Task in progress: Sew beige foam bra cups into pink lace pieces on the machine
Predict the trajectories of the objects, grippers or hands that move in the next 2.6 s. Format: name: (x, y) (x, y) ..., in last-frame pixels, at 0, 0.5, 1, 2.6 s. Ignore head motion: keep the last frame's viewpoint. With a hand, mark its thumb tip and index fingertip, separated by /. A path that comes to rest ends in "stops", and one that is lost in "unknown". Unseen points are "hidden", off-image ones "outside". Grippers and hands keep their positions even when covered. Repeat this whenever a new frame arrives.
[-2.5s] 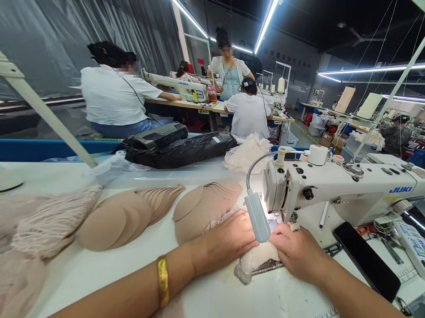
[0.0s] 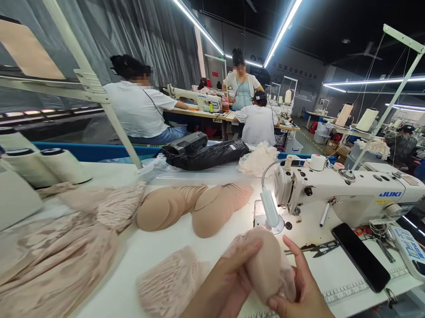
pink lace piece: (260, 263) (277, 274) (286, 271) (272, 259)
beige foam bra cup: (265, 263) (273, 269) (278, 267) (272, 246)
left hand: (262, 246)/(268, 242) (254, 287)/(259, 284) (262, 267)/(274, 251) unknown
right hand: (271, 299)/(284, 240) (283, 237)/(279, 251) (286, 237)/(275, 243) (294, 237)/(288, 246)

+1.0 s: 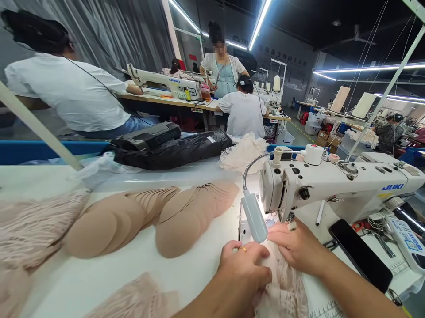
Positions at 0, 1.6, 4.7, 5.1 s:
pink lace piece: (280, 281) (263, 271) (262, 249) (262, 249)
beige foam bra cup: (271, 278) (263, 255) (263, 249) (263, 249)
right hand: (280, 241)/(267, 251) (288, 241)/(282, 252) (281, 233)/(277, 232) (281, 232)/(277, 232)

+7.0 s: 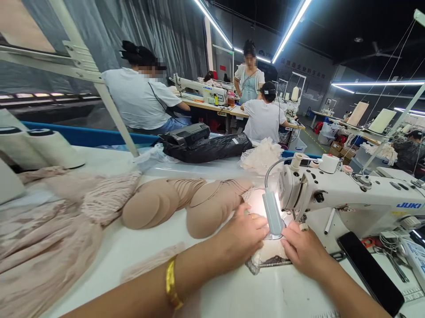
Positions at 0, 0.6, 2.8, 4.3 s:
pink lace piece: (262, 221) (255, 202) stops
pink lace piece: (151, 262) (167, 308) outside (203, 247)
beige foam bra cup: (266, 230) (257, 204) stops
beige foam bra cup: (203, 218) (203, 218) (211, 278) (237, 255)
left hand: (259, 235)/(258, 243) (158, 270)/(154, 284) (209, 253)/(199, 266) (254, 255)/(258, 264)
right hand: (286, 239)/(282, 243) (256, 291)/(243, 298) (262, 238)/(252, 258) (279, 254)/(272, 265)

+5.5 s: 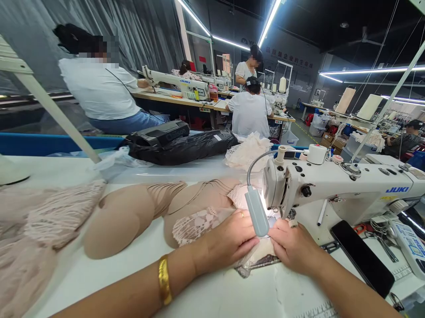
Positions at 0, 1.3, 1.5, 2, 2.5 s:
pink lace piece: (212, 230) (220, 305) (227, 311) (231, 311) (259, 295)
beige foam bra cup: (249, 250) outside (240, 311) (240, 308) (265, 289)
left hand: (256, 236)/(264, 239) (211, 278)/(217, 266) unknown
right hand: (277, 239)/(274, 246) outside/(263, 259) (256, 315)/(271, 250) outside/(273, 252) (269, 253)/(268, 264)

